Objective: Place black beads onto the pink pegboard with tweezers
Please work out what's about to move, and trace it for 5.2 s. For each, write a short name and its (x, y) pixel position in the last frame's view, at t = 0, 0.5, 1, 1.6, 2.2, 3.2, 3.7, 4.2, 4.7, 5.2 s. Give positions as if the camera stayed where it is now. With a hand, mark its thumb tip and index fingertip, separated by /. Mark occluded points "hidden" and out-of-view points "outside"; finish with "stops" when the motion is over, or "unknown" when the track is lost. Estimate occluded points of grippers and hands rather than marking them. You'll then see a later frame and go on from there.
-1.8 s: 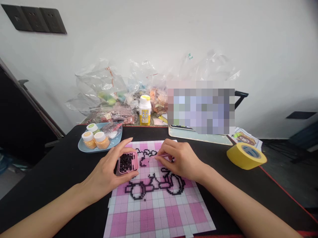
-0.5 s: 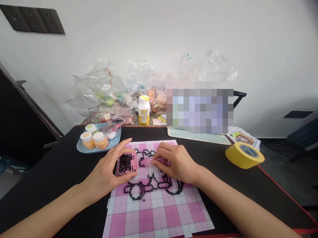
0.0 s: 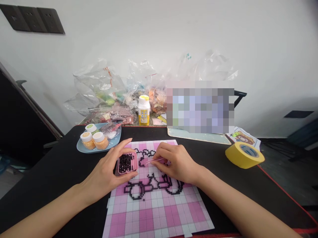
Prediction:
pink tweezers: (156, 160) (156, 159) (155, 160) (154, 161) (154, 161) (147, 163) (150, 157) (157, 159) (155, 161) (155, 161)
left hand: (136, 170)/(131, 139) (137, 170)/(131, 139) (137, 171)/(131, 139) (137, 170)/(131, 139) (136, 171)/(131, 139) (140, 178)/(134, 141) (138, 174)/(132, 139) stops
right hand: (152, 161)/(155, 162) (152, 160)/(155, 161) (152, 162)/(154, 162) (151, 162)/(153, 162) (151, 162)/(152, 162) (148, 164)/(144, 163) (154, 157)/(151, 158) (153, 160)/(156, 160) (151, 162)/(155, 163) (152, 162)/(155, 163)

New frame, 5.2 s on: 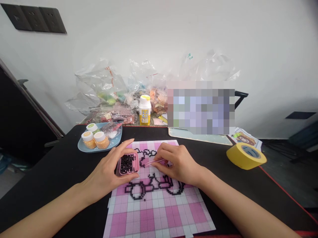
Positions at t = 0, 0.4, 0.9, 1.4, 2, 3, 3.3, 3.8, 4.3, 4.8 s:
pink tweezers: (156, 161) (154, 162) (155, 162) (154, 162) (148, 163) (150, 157) (158, 155) (156, 159) (154, 161) (156, 158)
right hand: (153, 162)/(156, 163) (152, 163)/(155, 164) (152, 164)/(154, 163) (152, 163)/(154, 162) (150, 165)/(146, 163) (154, 158)/(152, 158) (158, 155)/(157, 156) (155, 159)/(155, 161) (155, 160)/(154, 163) (156, 159)/(156, 160)

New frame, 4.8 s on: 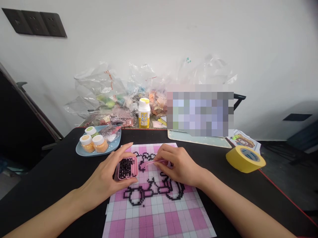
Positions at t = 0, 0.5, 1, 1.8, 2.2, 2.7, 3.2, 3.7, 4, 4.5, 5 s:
pink tweezers: (156, 162) (156, 163) (154, 165) (149, 167) (146, 169) (147, 168) (156, 164) (156, 164) (156, 165) (156, 164) (150, 161)
right hand: (156, 162)/(155, 164) (156, 163)/(156, 165) (155, 166)/(153, 166) (152, 168)/(147, 166) (151, 169)/(144, 169) (151, 169)/(145, 169) (154, 165)/(157, 165) (153, 166)/(156, 166) (153, 165)/(155, 165) (153, 166)/(155, 165) (155, 162)/(150, 160)

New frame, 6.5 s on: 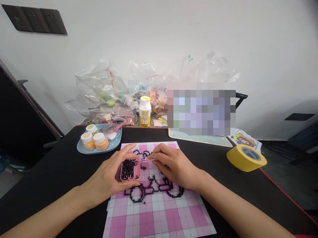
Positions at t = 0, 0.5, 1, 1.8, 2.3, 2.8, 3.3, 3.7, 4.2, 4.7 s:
pink tweezers: (148, 160) (150, 159) (157, 161) (157, 163) (158, 162) (158, 163) (157, 163) (157, 162) (148, 160) (147, 161)
right hand: (155, 160)/(147, 160) (155, 159)/(150, 159) (154, 162)/(158, 162) (154, 163)/(158, 163) (154, 163)/(159, 163) (154, 163)/(159, 163) (153, 164)/(157, 163) (153, 163)/(157, 162) (154, 160)/(147, 159) (154, 161)/(146, 160)

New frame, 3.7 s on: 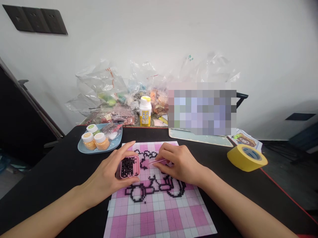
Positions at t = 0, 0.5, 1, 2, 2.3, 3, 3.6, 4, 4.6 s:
pink tweezers: (157, 161) (149, 160) (148, 160) (159, 159) (160, 160) (158, 162) (153, 160) (150, 158) (149, 158)
right hand: (154, 163)/(158, 162) (155, 160)/(147, 158) (155, 161)/(147, 160) (154, 160)/(159, 159) (155, 162)/(162, 161) (153, 163)/(160, 162) (154, 160)/(154, 160) (155, 159)/(148, 158) (155, 159)/(147, 157)

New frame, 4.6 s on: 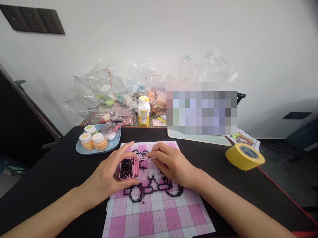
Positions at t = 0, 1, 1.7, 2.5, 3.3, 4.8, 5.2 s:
pink tweezers: (148, 158) (147, 161) (148, 160) (147, 161) (151, 158) (157, 157) (156, 159)
right hand: (154, 159)/(146, 157) (153, 161)/(146, 161) (153, 161)/(147, 160) (152, 162)/(146, 161) (155, 158)/(152, 160) (157, 158)/(159, 159) (154, 160)/(156, 161)

